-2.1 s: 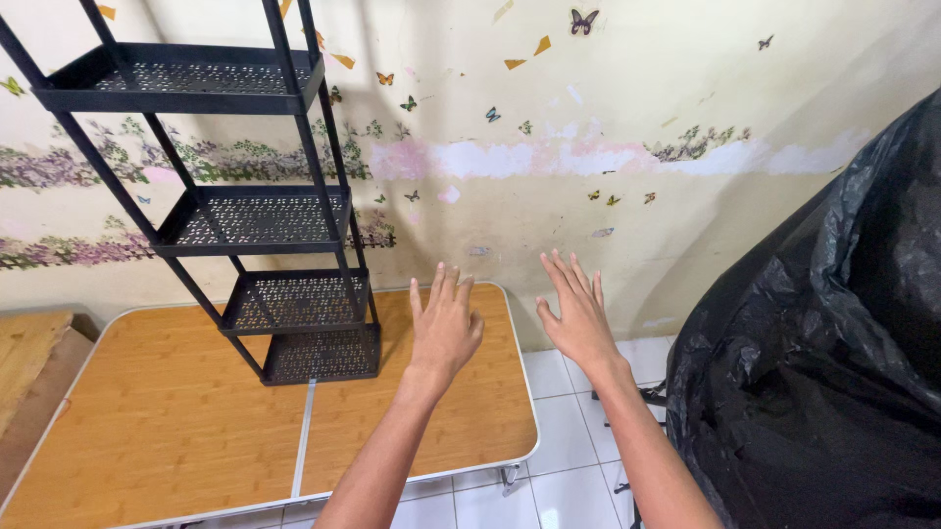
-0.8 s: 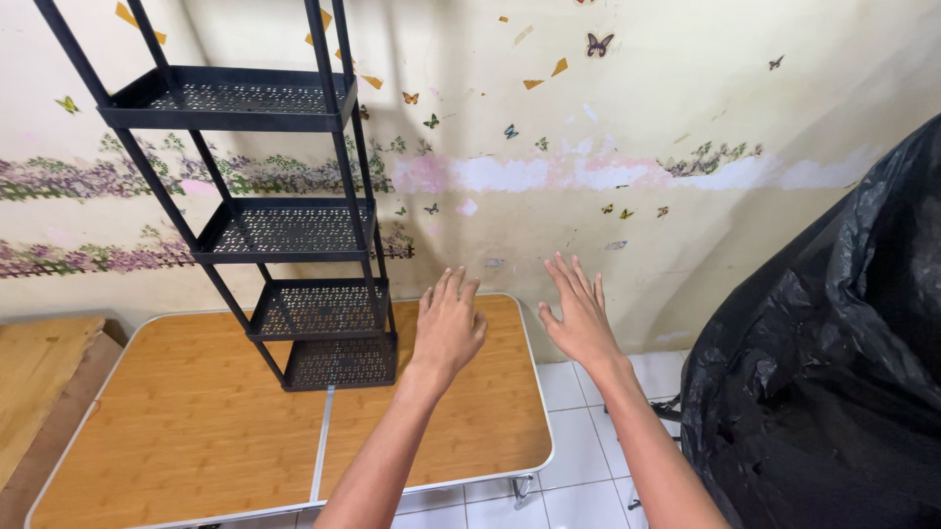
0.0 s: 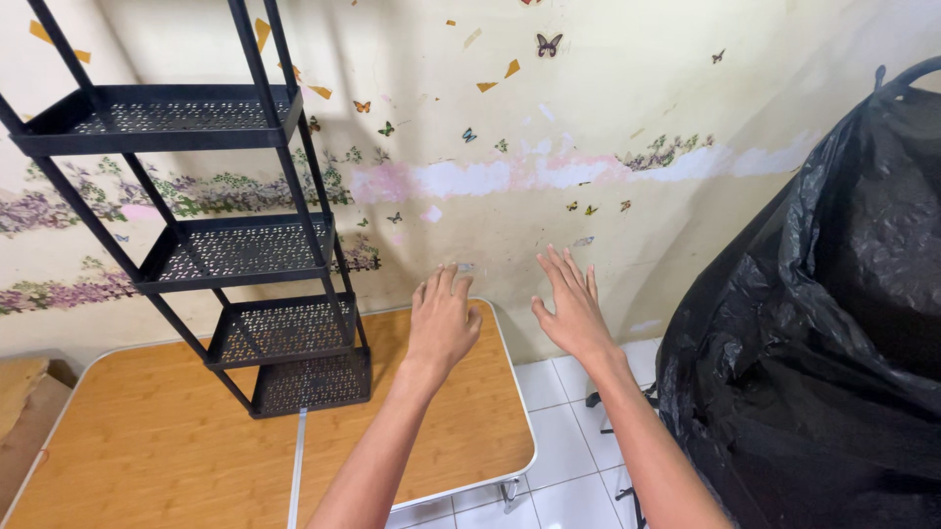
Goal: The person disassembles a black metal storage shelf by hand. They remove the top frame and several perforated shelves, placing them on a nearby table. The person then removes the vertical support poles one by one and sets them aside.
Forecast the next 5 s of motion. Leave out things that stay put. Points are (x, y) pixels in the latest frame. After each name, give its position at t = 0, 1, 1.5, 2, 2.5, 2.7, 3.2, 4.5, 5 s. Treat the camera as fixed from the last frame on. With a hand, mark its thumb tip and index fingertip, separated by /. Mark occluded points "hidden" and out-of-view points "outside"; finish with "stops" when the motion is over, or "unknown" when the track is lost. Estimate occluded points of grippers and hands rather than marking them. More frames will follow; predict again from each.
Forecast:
black tiered storage shelf: (238, 253) (238, 253) (238, 253) (238, 253) (238, 253) (238, 253) (238, 253) (212, 150) (191, 137)
left hand: (471, 311)/(465, 277) (527, 301)/(510, 316) (492, 328)/(505, 278) (400, 337)/(394, 292) (233, 340)/(213, 305) (171, 322)/(151, 294) (105, 187)/(99, 179) outside outside
right hand: (537, 301)/(540, 256) (580, 310)/(586, 309) (564, 332)/(567, 268) (469, 323)/(457, 266) (309, 335)/(287, 277) (267, 328)/(244, 269) (230, 202)/(199, 146) outside outside

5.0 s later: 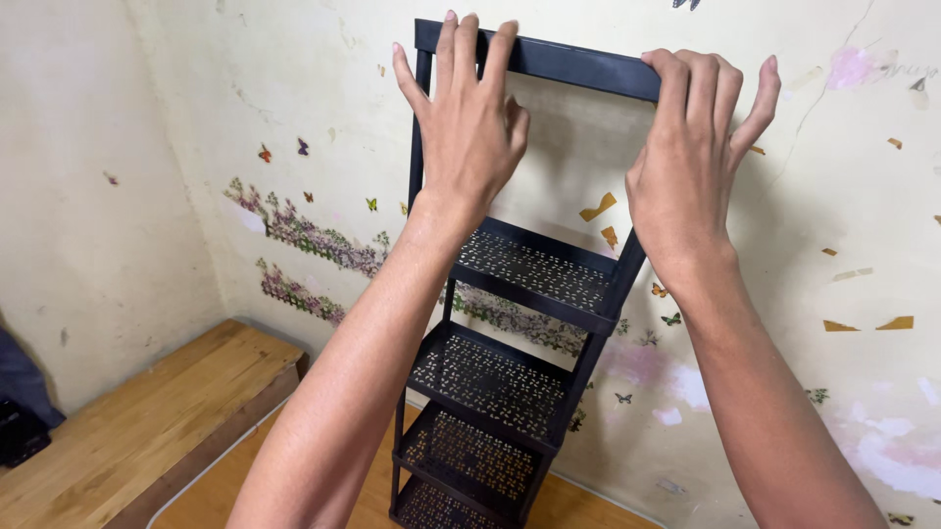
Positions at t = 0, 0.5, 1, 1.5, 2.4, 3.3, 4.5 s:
black tiered storage shelf: (522, 287) (514, 290) (482, 268) (480, 269) (491, 275) (473, 265) (495, 272)
left hand: (506, 105)/(505, 22) (527, 96)/(525, 8) (429, 100)/(403, 42) (422, 112)/(420, 70) (423, 117)/(442, 123) (435, 103)/(453, 124) (443, 143)/(418, 56)
right hand: (679, 146)/(656, 70) (539, 94)/(543, 51) (480, 76)/(527, 51) (443, 80)/(461, 27) (447, 79)/(467, 44) (455, 79)/(456, 37) (439, 64)/(434, 17)

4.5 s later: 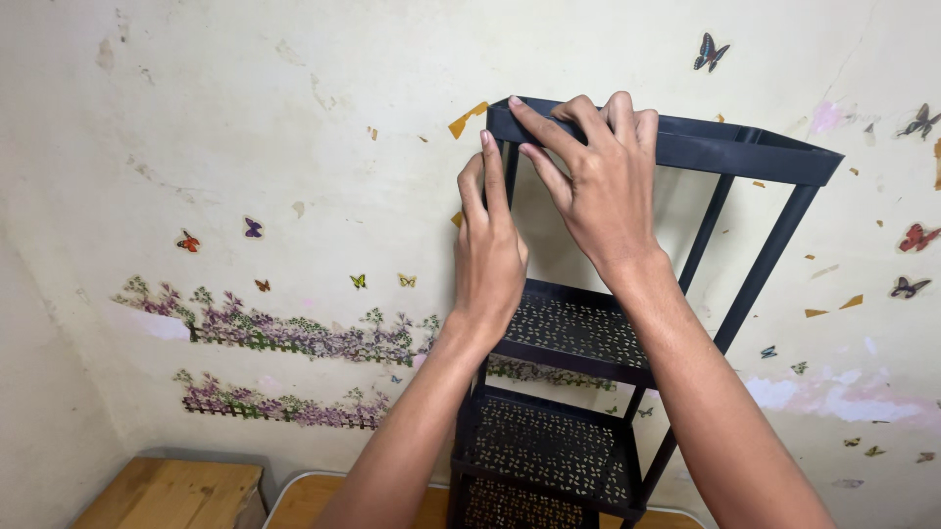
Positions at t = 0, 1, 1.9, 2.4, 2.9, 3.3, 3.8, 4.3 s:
left hand: (498, 222)/(480, 140) (505, 176)/(507, 191) (517, 160)/(510, 187) (502, 153)/(516, 194) (518, 156)/(515, 184) (512, 148)/(522, 196) (499, 143)/(507, 192) (518, 162)/(509, 197)
right hand: (521, 149)/(517, 102) (520, 158)/(545, 126) (537, 159)/(541, 119) (533, 158)/(539, 115) (537, 157)/(546, 118) (540, 160)/(552, 123) (550, 145)/(562, 106) (542, 164)/(546, 131)

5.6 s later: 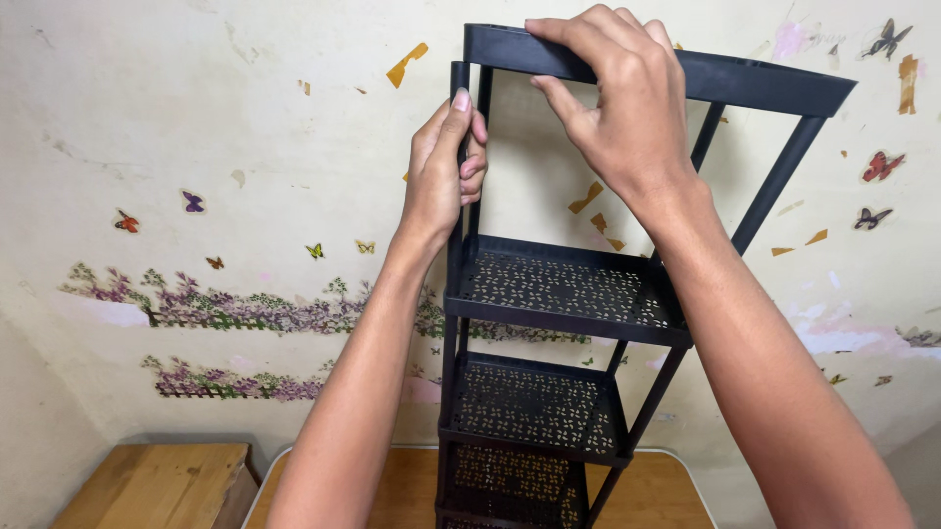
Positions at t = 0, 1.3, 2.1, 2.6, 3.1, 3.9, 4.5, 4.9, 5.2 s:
black tiered storage shelf: (559, 298) (563, 302) (601, 311) (625, 316) (632, 311) (589, 291) (569, 293) (598, 301) (599, 295)
left hand: (456, 95)/(479, 142) (437, 98)/(464, 128) (623, 120)/(631, 44) (713, 125)/(722, 60) (686, 117)/(696, 26) (750, 202)/(761, 114) (730, 198)/(726, 122) (734, 210)/(727, 135) (715, 200)/(692, 132)
right hand: (541, 83)/(541, 36) (735, 118)/(755, 86) (785, 116)/(769, 39) (834, 111)/(799, 83) (807, 109)/(775, 82) (846, 119)/(795, 56) (781, 112)/(795, 71) (800, 121)/(819, 72) (809, 101)/(824, 48)

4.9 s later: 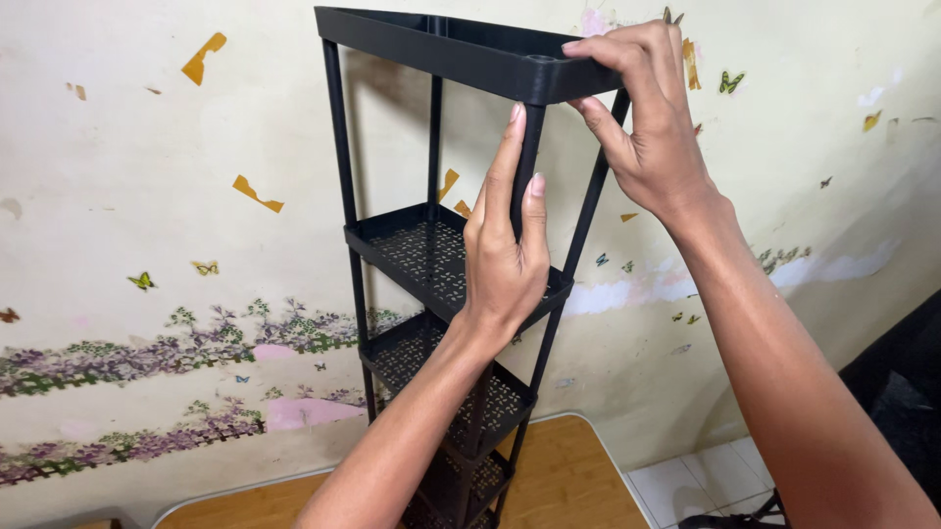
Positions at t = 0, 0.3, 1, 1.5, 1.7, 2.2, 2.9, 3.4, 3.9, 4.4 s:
black tiered storage shelf: (438, 279) (438, 274) (541, 295) (550, 298) (552, 299) (547, 296) (536, 297) (542, 299) (536, 300) (547, 309)
left hand: (535, 182)/(517, 116) (518, 174)/(488, 114) (545, 171)/(530, 115) (542, 139)/(554, 152) (540, 137)/(548, 175) (539, 133)/(560, 171) (520, 107)/(556, 157) (518, 117)/(546, 164) (510, 120)/(533, 179) (527, 135)/(552, 154)
right hand: (574, 102)/(578, 60) (574, 84)/(571, 39) (607, 109)/(622, 68) (574, 116)/(603, 80) (565, 113)/(601, 80) (570, 113)/(598, 82) (562, 112)/(589, 79) (561, 115)/(581, 81) (553, 117)/(575, 79) (557, 112)/(566, 59)

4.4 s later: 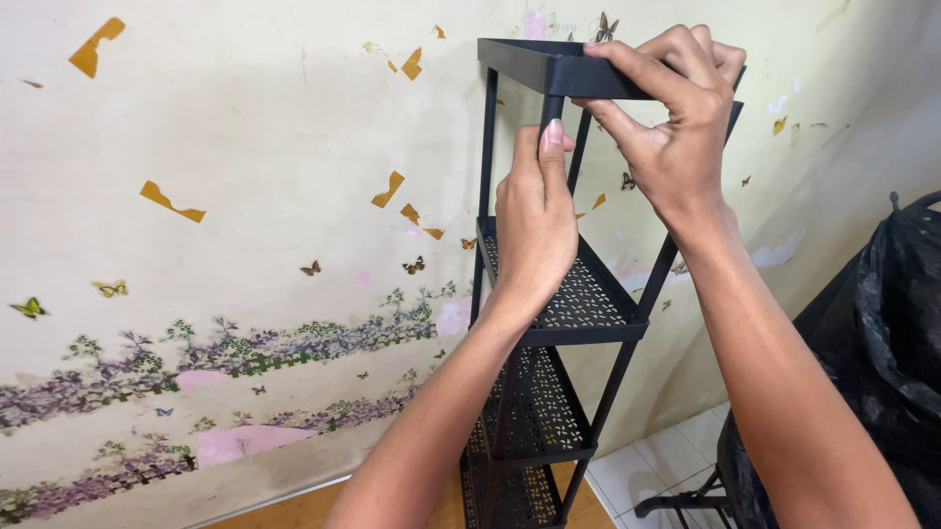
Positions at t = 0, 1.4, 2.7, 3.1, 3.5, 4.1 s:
left hand: (550, 133)/(566, 152) (541, 139)/(540, 125) (543, 132)/(541, 172) (523, 119)/(537, 171) (548, 121)/(545, 156) (543, 124)/(542, 162)
right hand: (577, 110)/(593, 56) (580, 112)/(588, 67) (592, 113)/(652, 102) (597, 115)/(648, 92) (611, 111)/(656, 94) (597, 116)/(656, 101)

